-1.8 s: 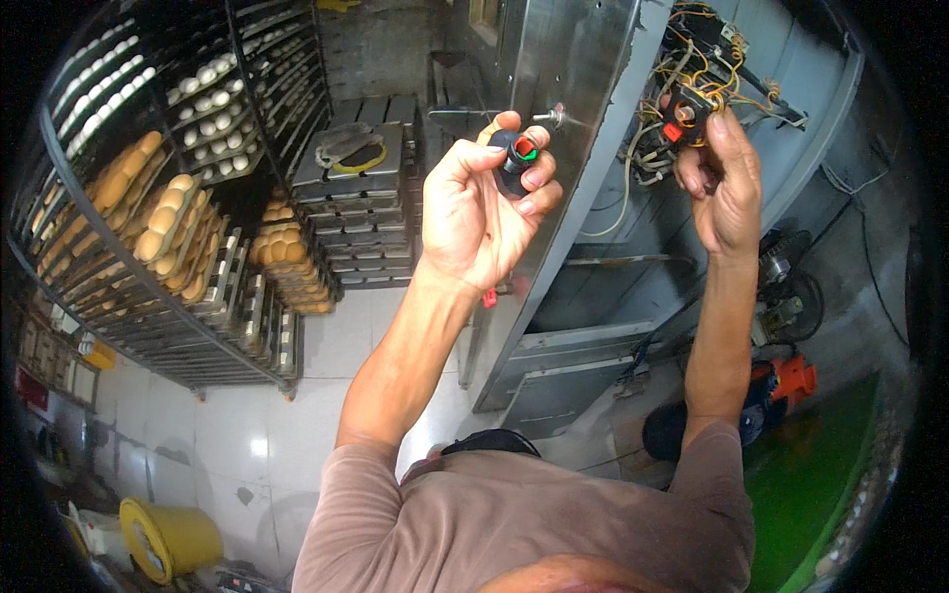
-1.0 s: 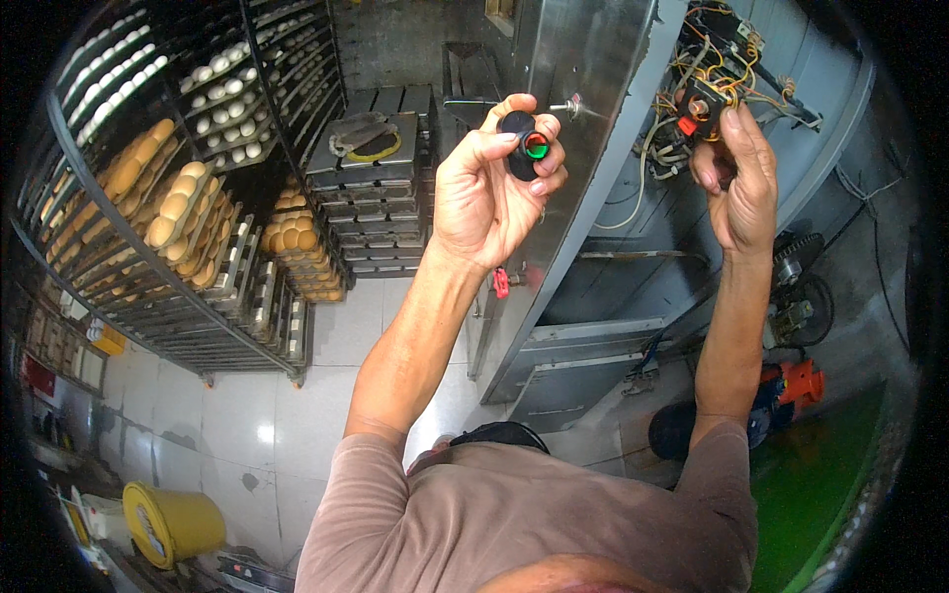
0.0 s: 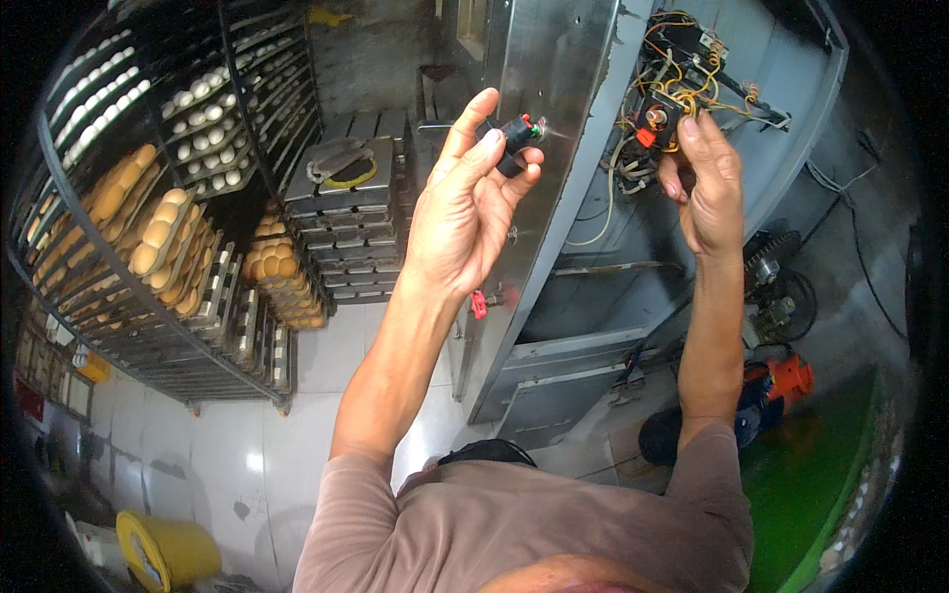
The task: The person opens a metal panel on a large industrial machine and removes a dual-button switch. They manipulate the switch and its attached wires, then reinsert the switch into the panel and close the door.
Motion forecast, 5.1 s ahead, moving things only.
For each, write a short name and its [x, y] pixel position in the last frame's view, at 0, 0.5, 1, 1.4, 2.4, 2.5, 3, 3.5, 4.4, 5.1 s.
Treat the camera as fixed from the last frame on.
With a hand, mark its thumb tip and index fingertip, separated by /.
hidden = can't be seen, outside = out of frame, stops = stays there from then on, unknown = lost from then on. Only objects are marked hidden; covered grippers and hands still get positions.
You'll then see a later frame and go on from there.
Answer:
red and green dual-button switch head: [510, 142] [523, 130] [537, 118] [559, 86] [585, 96] [585, 96] [586, 94] [584, 82] [618, 71] [626, 63]
black switch contact block with yellow wires: [660, 120] [658, 115] [653, 114] [647, 102] [655, 113] [655, 115] [653, 112] [652, 106] [663, 97] [670, 93]
left hand: [490, 135]/[495, 95] [492, 121]/[509, 109] [513, 109]/[525, 89] [566, 98]/[538, 45] [588, 129]/[559, 54] [589, 130]/[560, 54] [590, 131]/[559, 54] [590, 115]/[557, 46] [628, 104]/[610, 35] [642, 84]/[614, 38]
right hand: [688, 116]/[660, 114] [690, 112]/[652, 107] [682, 110]/[653, 98] [679, 100]/[663, 112] [689, 122]/[654, 91] [687, 123]/[655, 92] [685, 120]/[651, 93] [681, 113]/[649, 89] [681, 100]/[657, 78] [684, 97]/[664, 72]

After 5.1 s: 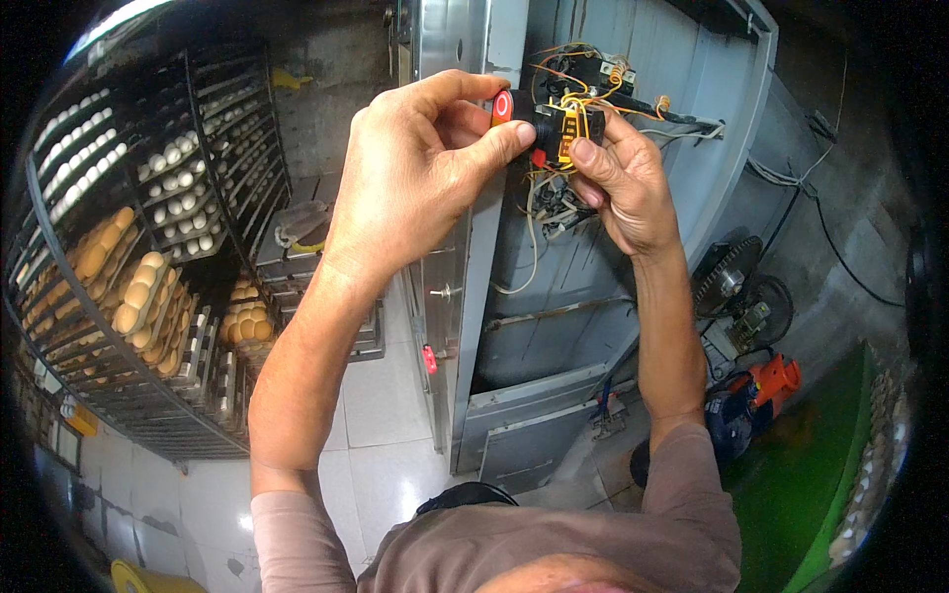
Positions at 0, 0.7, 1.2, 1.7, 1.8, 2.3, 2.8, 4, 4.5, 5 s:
red and green dual-button switch head: [510, 116] [522, 113] [535, 107] [538, 109] [536, 108] [536, 109] [554, 114] hidden hidden [596, 138]
black switch contact block with yellow wires: [565, 133] [573, 120] [582, 122] [585, 121] [584, 120] [584, 119] [596, 121] [610, 146] stops
left hand: [524, 134]/[500, 93] [528, 110]/[504, 83] [543, 145]/[522, 74] [539, 145]/[523, 75] [538, 148]/[524, 74] [539, 149]/[531, 73] [575, 163]/[553, 65] [580, 158]/[617, 126] [581, 163]/[615, 127] [603, 166]/[638, 108]
right hand: [575, 136]/[561, 113] [599, 110]/[566, 110] [611, 111]/[575, 109] [603, 114]/[568, 111] [600, 109]/[566, 106] [599, 108]/[566, 99] [610, 114]/[583, 115] [618, 102]/[603, 123] [619, 102]/[604, 121] [626, 99]/[598, 112]

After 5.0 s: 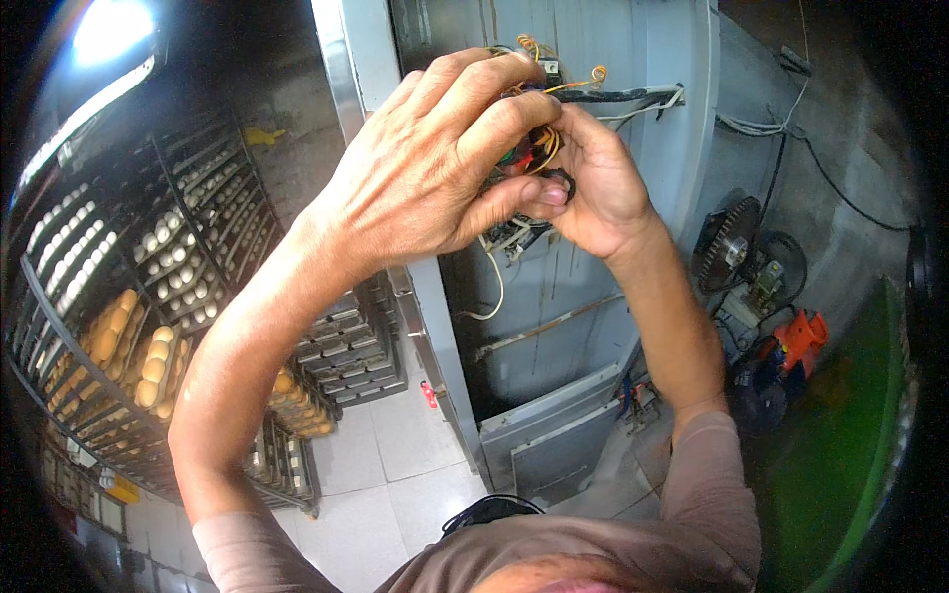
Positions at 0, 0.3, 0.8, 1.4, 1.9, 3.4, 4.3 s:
red and green dual-button switch head: [512, 153] [485, 143] [463, 134] [461, 134] [461, 132] [465, 145] [460, 146]
black switch contact block with yellow wires: [541, 147] [532, 135] [517, 131] [518, 132] [517, 132] [518, 132] [508, 128]
left hand: [529, 180]/[549, 104] [506, 171]/[521, 87] [474, 183]/[454, 88] [473, 180]/[454, 95] [474, 183]/[453, 95] [454, 171]/[456, 96] [469, 179]/[460, 83]
right hand: [547, 95]/[518, 119] [545, 100]/[513, 124] [531, 112]/[505, 131] [524, 116]/[501, 118] [526, 113]/[500, 116] [524, 131]/[511, 133] [493, 129]/[489, 133]

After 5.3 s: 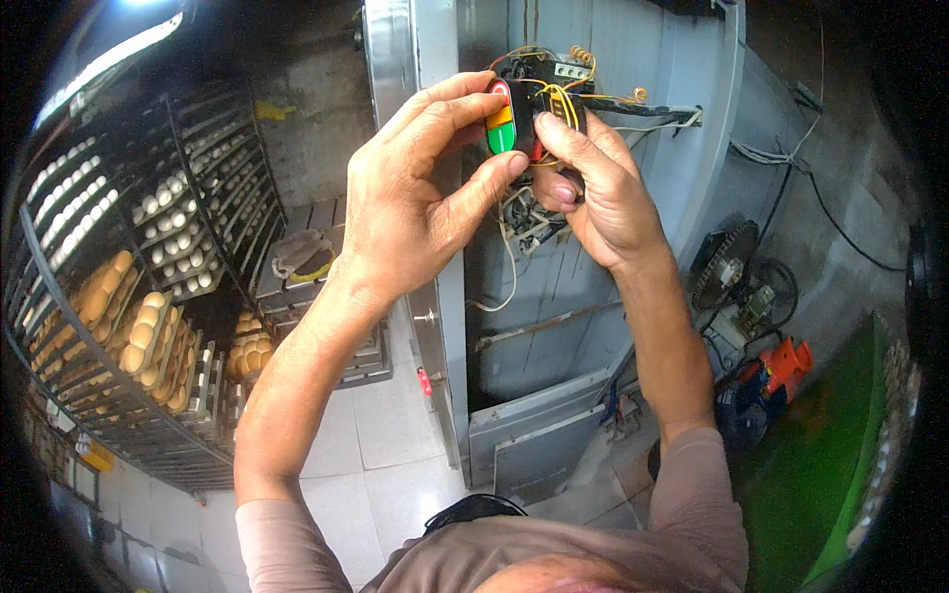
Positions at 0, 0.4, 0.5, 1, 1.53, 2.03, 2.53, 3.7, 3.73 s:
red and green dual-button switch head: [506, 119] [509, 125] [506, 124] [501, 134] [501, 133] [501, 131] [498, 130] [409, 208] [401, 248]
black switch contact block with yellow wires: [556, 122] [560, 129] [557, 128] [552, 130] [552, 129] [553, 128] [551, 127] [541, 145] [548, 150]
left hand: [510, 162]/[500, 99] [517, 174]/[486, 67] [516, 172]/[485, 68] [514, 179]/[498, 84] [494, 176]/[515, 84] [501, 181]/[518, 84] [505, 176]/[514, 84] [435, 264]/[397, 181] [434, 287]/[391, 211]
right hand: [545, 115]/[533, 122] [561, 122]/[540, 119] [560, 122]/[540, 119] [559, 122]/[539, 110] [560, 121]/[539, 112] [553, 118]/[539, 113] [555, 118]/[536, 109] [551, 144]/[534, 123] [552, 151]/[535, 125]

